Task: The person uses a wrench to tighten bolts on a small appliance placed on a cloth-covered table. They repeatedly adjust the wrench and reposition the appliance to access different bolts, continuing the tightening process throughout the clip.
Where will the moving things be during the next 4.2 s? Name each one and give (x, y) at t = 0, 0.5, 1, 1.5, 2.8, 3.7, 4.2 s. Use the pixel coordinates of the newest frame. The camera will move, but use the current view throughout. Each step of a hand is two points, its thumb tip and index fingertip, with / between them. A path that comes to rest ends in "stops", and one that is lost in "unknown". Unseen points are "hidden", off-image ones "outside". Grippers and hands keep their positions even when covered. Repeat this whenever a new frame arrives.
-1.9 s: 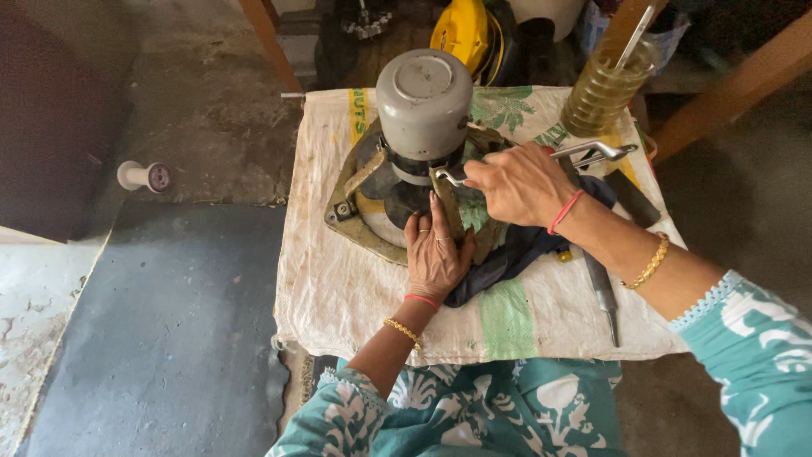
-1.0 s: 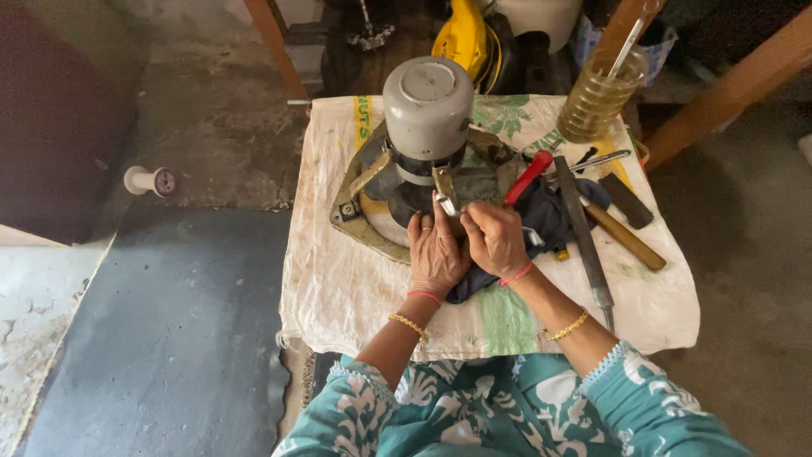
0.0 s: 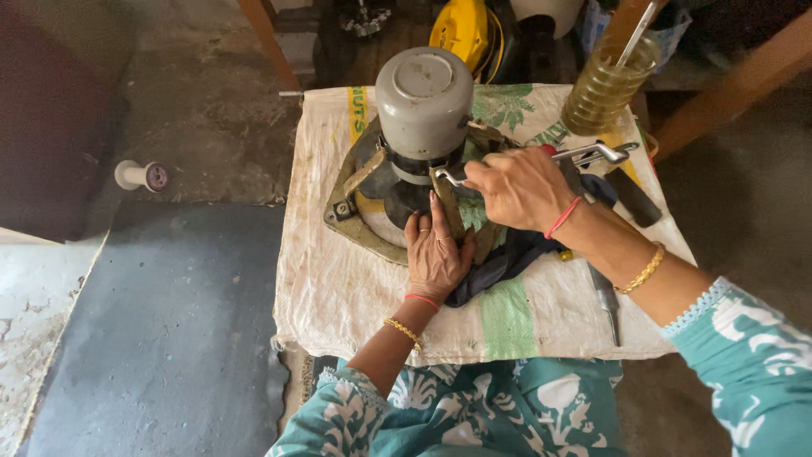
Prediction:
offset ring wrench: (533, 163) (490, 204) (501, 227) (531, 181) (505, 221) (524, 180) (520, 183)
right hand: (472, 181)/(485, 182) (459, 185)/(472, 198) (472, 205)/(486, 215) (467, 186)/(481, 186) (474, 196)/(486, 209) (469, 186)/(483, 188) (468, 181)/(486, 188)

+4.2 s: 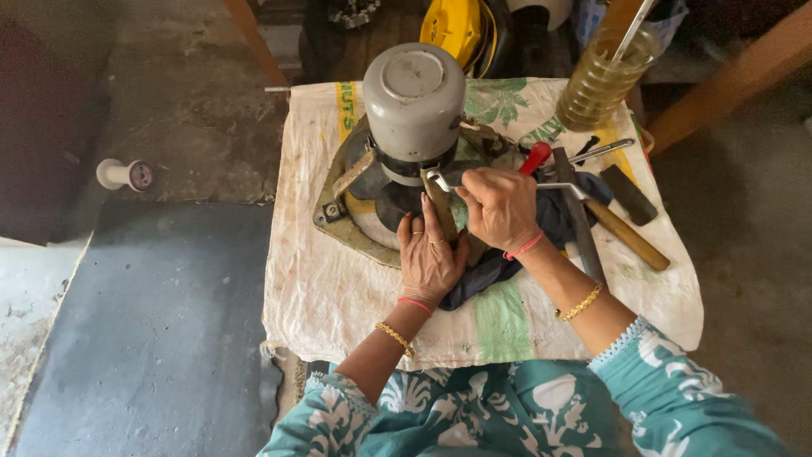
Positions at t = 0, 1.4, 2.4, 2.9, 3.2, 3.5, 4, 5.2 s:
grey fan motor with metal frame: (410, 151) (410, 148) (412, 158) (410, 159) (414, 154) (433, 116) (429, 89) (425, 148)
offset ring wrench: (510, 187) (481, 206) (610, 213) stops
left hand: (464, 234)/(420, 194) (469, 236)/(419, 194) (436, 185)/(453, 199) (455, 178)/(454, 197) (449, 178)/(442, 199) (450, 156)/(442, 172) (429, 147)/(422, 161) (455, 169)/(437, 166)
right hand: (458, 183)/(477, 190) (454, 183)/(460, 196) (500, 117)/(500, 102) (477, 80)/(456, 123) (504, 84)/(485, 130) (531, 64)/(502, 107) (539, 68)/(504, 102) (554, 190)/(562, 192)

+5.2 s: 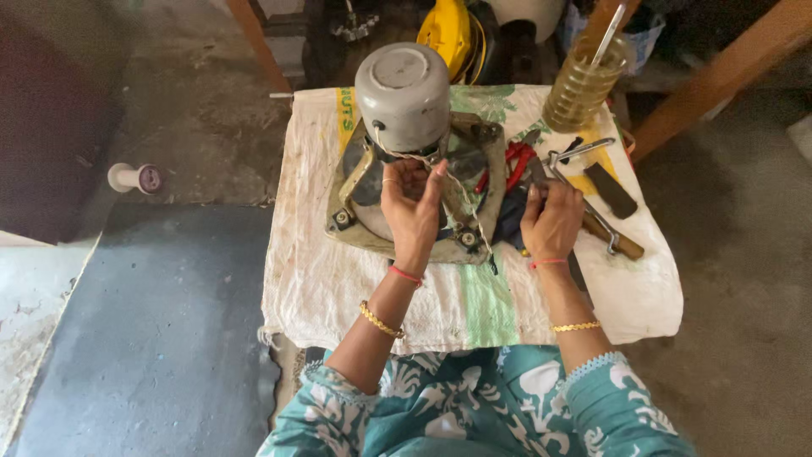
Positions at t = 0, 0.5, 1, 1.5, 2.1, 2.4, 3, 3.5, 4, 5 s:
grey fan motor with metal frame: (409, 150) (404, 156) (407, 158) stops
offset ring wrench: (586, 207) (586, 207) (586, 207) (586, 207) (562, 213) (566, 210) (538, 210) (458, 190) (454, 162) (454, 212)
left hand: (437, 170)/(421, 168) (378, 175)/(388, 178) (380, 112)/(334, 89) (451, 105)/(422, 64) (451, 89)/(415, 67) (449, 82)/(412, 65) stops
right hand: (532, 191)/(539, 194) (528, 197)/(541, 183) (530, 200)/(544, 181) (526, 200)/(543, 187) (546, 214)/(550, 203) (562, 209)/(575, 199) (533, 176)/(539, 179) (479, 186)/(472, 174) (466, 175)/(478, 170) (453, 193)/(457, 194)

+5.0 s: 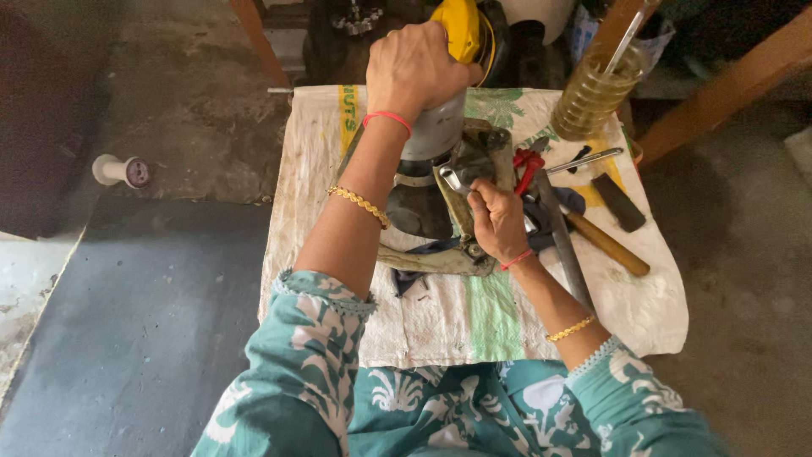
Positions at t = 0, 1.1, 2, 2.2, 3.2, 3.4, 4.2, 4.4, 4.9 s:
offset ring wrench: (495, 209) (531, 169) (531, 104) (536, 120) (489, 195) (504, 208) (539, 132) stops
right hand: (471, 191)/(475, 193) (476, 182)/(501, 181) (464, 175)/(488, 158) (478, 177)/(487, 166) (467, 183)/(470, 195) (473, 200)/(488, 205) (467, 184)/(486, 178) (465, 182)/(482, 176) (480, 186)/(486, 178)

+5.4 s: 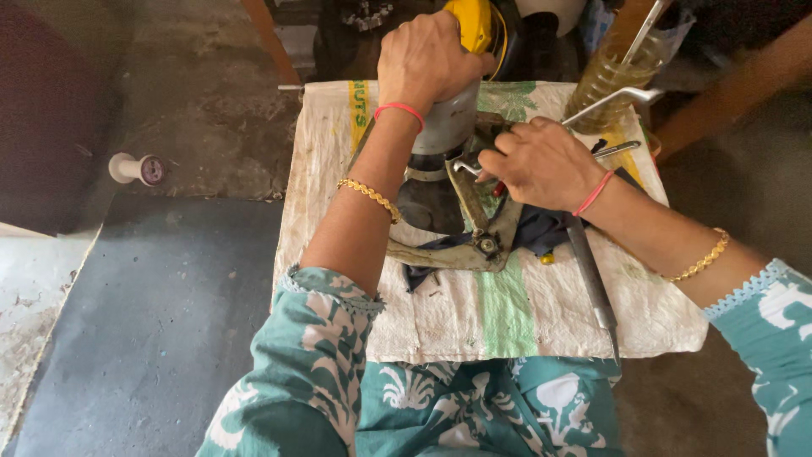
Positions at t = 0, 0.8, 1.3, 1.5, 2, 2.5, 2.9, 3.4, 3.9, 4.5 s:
offset ring wrench: (556, 127) (506, 189) (540, 169) (552, 151) (556, 129) (550, 138) (502, 193) (533, 181) (557, 141) (541, 165)
right hand: (500, 178)/(499, 170) (479, 179)/(490, 189) (487, 176)/(512, 179) (488, 173)/(508, 170) (483, 172)/(504, 165) (492, 179)/(501, 173) (476, 177)/(483, 191) (485, 177)/(505, 182) (484, 177)/(504, 172) (480, 175)/(504, 179)

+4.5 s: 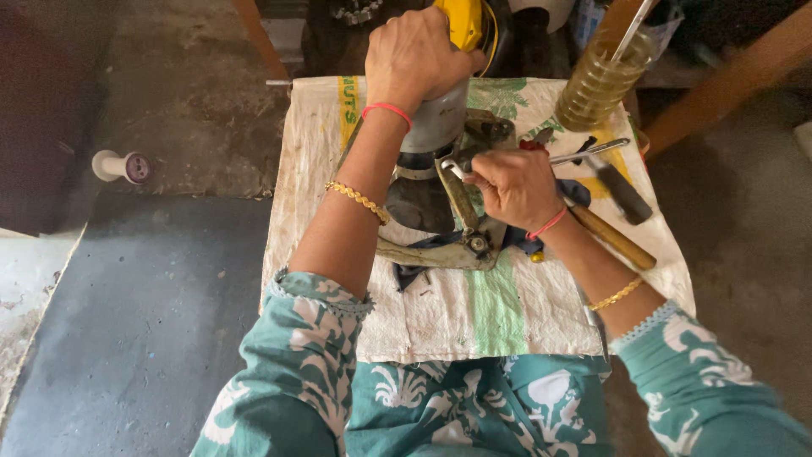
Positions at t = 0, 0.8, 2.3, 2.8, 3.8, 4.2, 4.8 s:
offset ring wrench: (527, 165) (527, 173) (522, 179) (539, 144) (535, 150) (490, 200) (523, 168)
right hand: (468, 175)/(491, 179) (476, 175)/(500, 183) (475, 170)/(497, 184) (471, 179)/(492, 170) (482, 183)/(485, 179) (460, 180)/(469, 199) (467, 178)/(491, 179)

